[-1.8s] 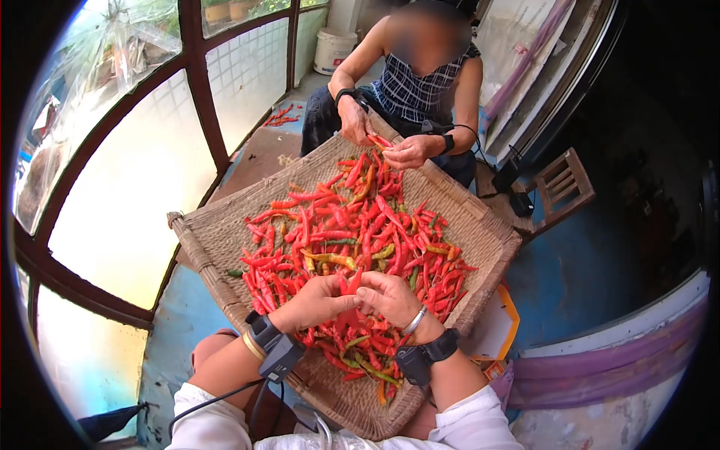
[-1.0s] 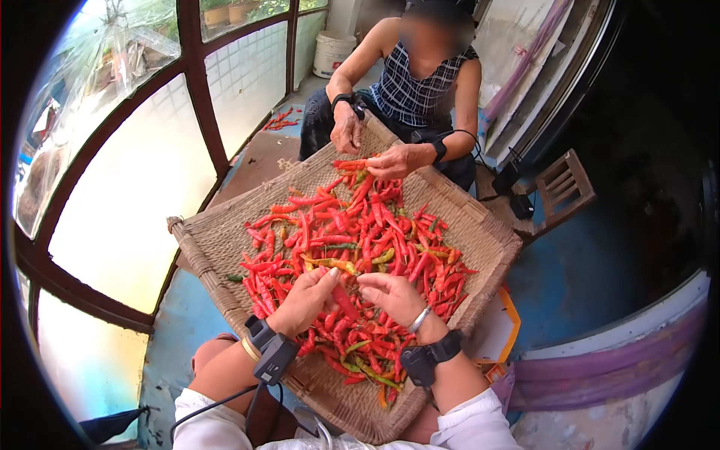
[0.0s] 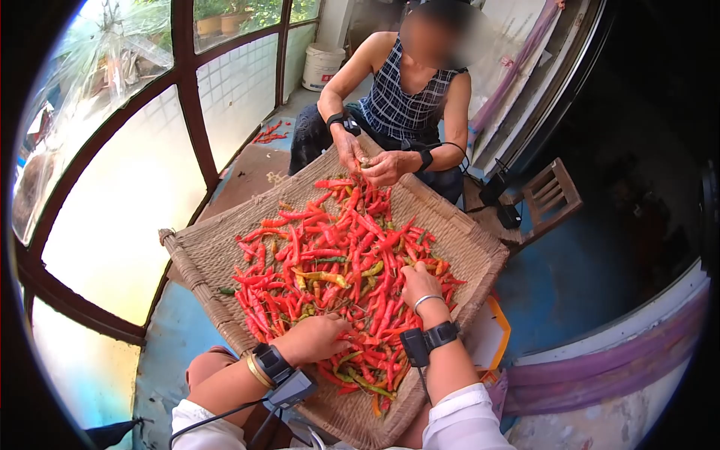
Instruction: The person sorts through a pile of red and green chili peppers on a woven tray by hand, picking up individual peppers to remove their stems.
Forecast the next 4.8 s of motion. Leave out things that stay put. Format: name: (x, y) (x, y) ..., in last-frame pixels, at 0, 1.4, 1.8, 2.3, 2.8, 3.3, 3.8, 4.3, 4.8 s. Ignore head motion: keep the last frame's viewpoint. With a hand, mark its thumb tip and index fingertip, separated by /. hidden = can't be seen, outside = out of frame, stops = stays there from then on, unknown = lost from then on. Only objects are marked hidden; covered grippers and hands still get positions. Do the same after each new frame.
small red chili pepper: hidden hidden hidden (345, 306) (343, 322) hidden hidden hidden hidden
left hand: (350, 342)/(350, 325) (339, 342)/(338, 326) (332, 356)/(333, 339) (353, 316)/(343, 287) (343, 307)/(345, 298) (338, 348)/(342, 335) (331, 352)/(343, 343) (354, 346)/(348, 334) (328, 330)/(324, 318)
right hand: (405, 289)/(406, 270) (366, 329)/(360, 309) (360, 348)/(361, 340) (353, 331)/(353, 328) (345, 341)/(351, 340) (354, 337)/(351, 321) (347, 351)/(347, 340) (362, 329)/(363, 340) (376, 276)/(383, 255)

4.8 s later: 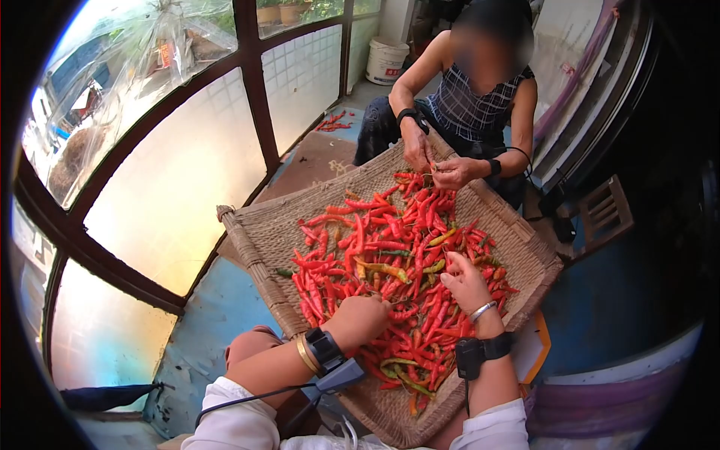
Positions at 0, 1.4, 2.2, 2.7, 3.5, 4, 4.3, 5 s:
long yellow-orange chili pepper: (384, 269) (384, 269) (393, 281) (395, 307) (413, 273) stops
left hand: (384, 323)/(381, 310) (399, 323)/(401, 307) (384, 306)/(387, 281) (391, 316)/(382, 308) (358, 330)/(354, 320) (388, 310)/(390, 303) (387, 294)/(388, 290) (408, 330)/(398, 327)
right hand: (440, 274)/(448, 254) (430, 311)/(432, 321) (403, 299)/(404, 294) (406, 307)/(406, 302) (435, 305)/(441, 299) (408, 317)/(404, 308) (398, 326)/(397, 324) (426, 282)/(417, 291)

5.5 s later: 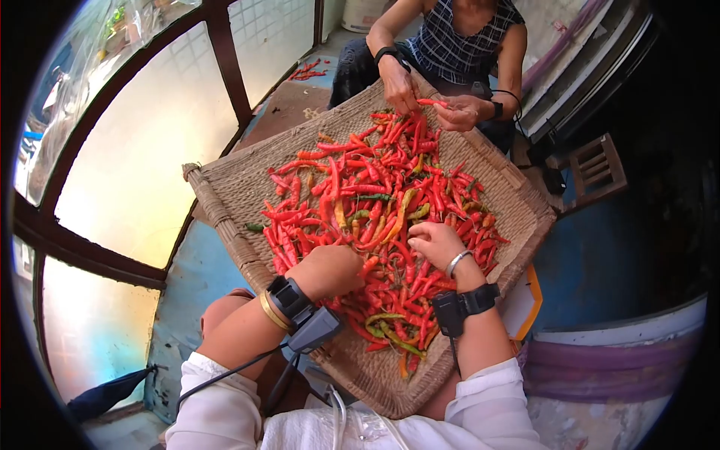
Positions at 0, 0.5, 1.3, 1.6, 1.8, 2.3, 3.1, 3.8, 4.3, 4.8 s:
long yellow-orange chili pepper: (398, 218) (398, 218) (398, 218) (398, 218) (398, 218) (398, 218) (398, 218) (392, 221) (388, 250) (431, 184)
long red chili pepper: hidden hidden (438, 235) (396, 258) (398, 201) hidden hidden hidden hidden hidden
left hand: (359, 283)/(346, 274) (378, 284)/(375, 265) (374, 285)/(368, 275) (374, 284)/(366, 275) (367, 288)/(357, 279) (372, 284)/(374, 270) (385, 288)/(399, 260) (371, 272)/(368, 257) (385, 264)/(378, 255) (377, 302)/(381, 286)
right hand: (410, 241)/(411, 230) (397, 252)/(400, 251) (442, 244)/(451, 236) (411, 273)/(416, 269) (420, 224)/(415, 223) (403, 283)/(410, 279) (429, 265)/(426, 266) (396, 253)/(381, 231) (395, 251)/(397, 244) (466, 189)/(460, 175)

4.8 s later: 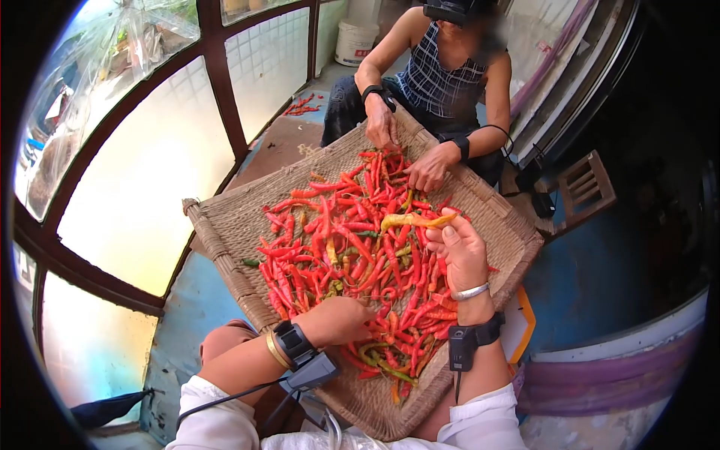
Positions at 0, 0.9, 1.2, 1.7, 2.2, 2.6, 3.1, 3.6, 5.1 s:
long yellow-orange chili pepper: (416, 220) (381, 185) (381, 185) (381, 185) (381, 185) (381, 185) (381, 185) hidden hidden
orange-red chili pepper: hidden (434, 232) (434, 232) (390, 298) (429, 169) hidden hidden hidden hidden
thick red chili pepper: hidden hidden hidden hidden hidden hidden (401, 284) (381, 306) (380, 308)
left hand: (366, 333)/(370, 318) (375, 339)/(368, 333) (376, 335)/(368, 324) (384, 308)/(388, 285) (360, 300)/(349, 294) (335, 309)/(335, 279) (358, 309)/(366, 288) (376, 290)/(378, 279) (381, 293)/(377, 284)
right hand: (446, 225)/(441, 212) (433, 254)/(442, 259) (436, 252)/(443, 256) (407, 302)/(409, 303) (443, 238)/(452, 226) (428, 267)/(437, 241) (404, 274)/(408, 260) (385, 304)/(380, 292) (383, 268)/(375, 249)

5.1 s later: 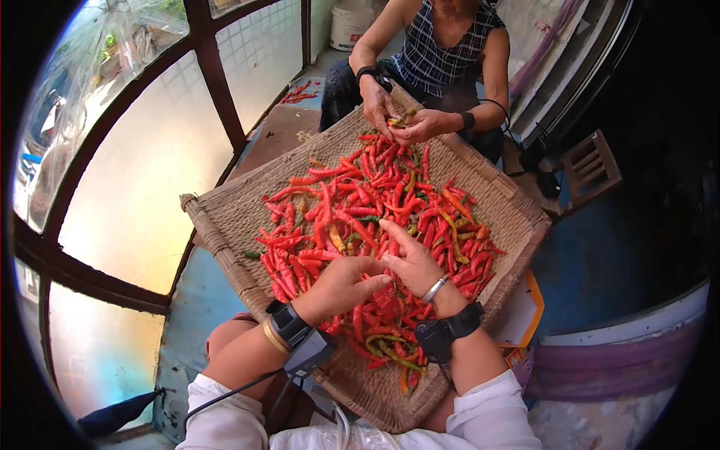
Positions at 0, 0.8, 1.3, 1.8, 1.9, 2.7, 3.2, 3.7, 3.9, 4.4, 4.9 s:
wrinkled red chili pepper: hidden hidden hidden hidden hidden hidden (377, 268) (386, 258) (422, 204) hidden hidden
left hand: (385, 281)/(381, 272) (360, 276)/(361, 263) (349, 285)/(343, 274) (357, 286)/(351, 275) (351, 287)/(346, 277) (356, 288)/(353, 285) (378, 280)/(376, 264) (353, 260)/(352, 250) (351, 257)/(349, 251) (358, 238)/(370, 246) (362, 240)/(368, 255)
right hand: (386, 254)/(378, 235) (374, 272)/(369, 267) (396, 260)/(402, 255) (381, 288)/(386, 284) (390, 278)/(396, 277) (368, 293)/(365, 278) (380, 273)/(374, 272) (405, 244)/(399, 246) (431, 221)/(428, 210) (399, 246)/(394, 243) (373, 267)/(370, 256)

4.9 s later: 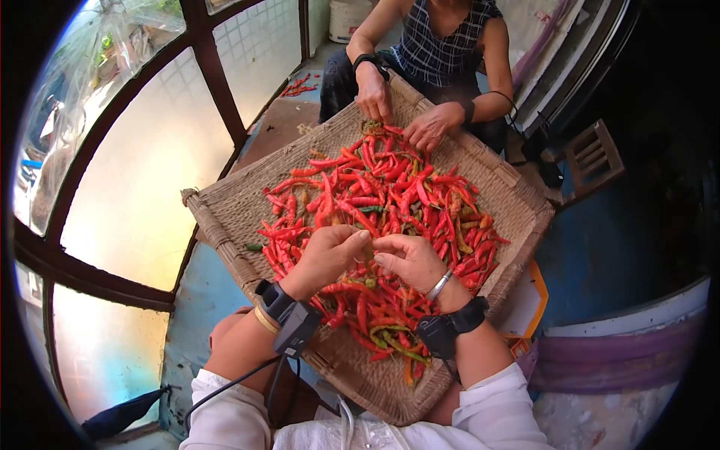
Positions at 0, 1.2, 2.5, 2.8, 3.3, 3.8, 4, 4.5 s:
curled light green chili pepper: hidden (363, 281) (436, 176) stops
yellow-green chili pepper: hidden hidden hidden hidden hidden (416, 242) (382, 289) (395, 235)
left hand: (364, 230)/(370, 245) (374, 256)/(356, 262) (359, 277)/(348, 271) (353, 279)/(343, 271) (313, 254)/(306, 233) (347, 260)/(353, 257) (358, 256)/(370, 248) (380, 265)/(380, 269)
right hand: (376, 256)/(372, 246) (367, 265)/(373, 266) (387, 250)/(394, 250) (445, 215)/(455, 202) (433, 237)/(461, 206) (406, 247)/(409, 219) (385, 283)/(370, 280) (445, 236)/(404, 205)

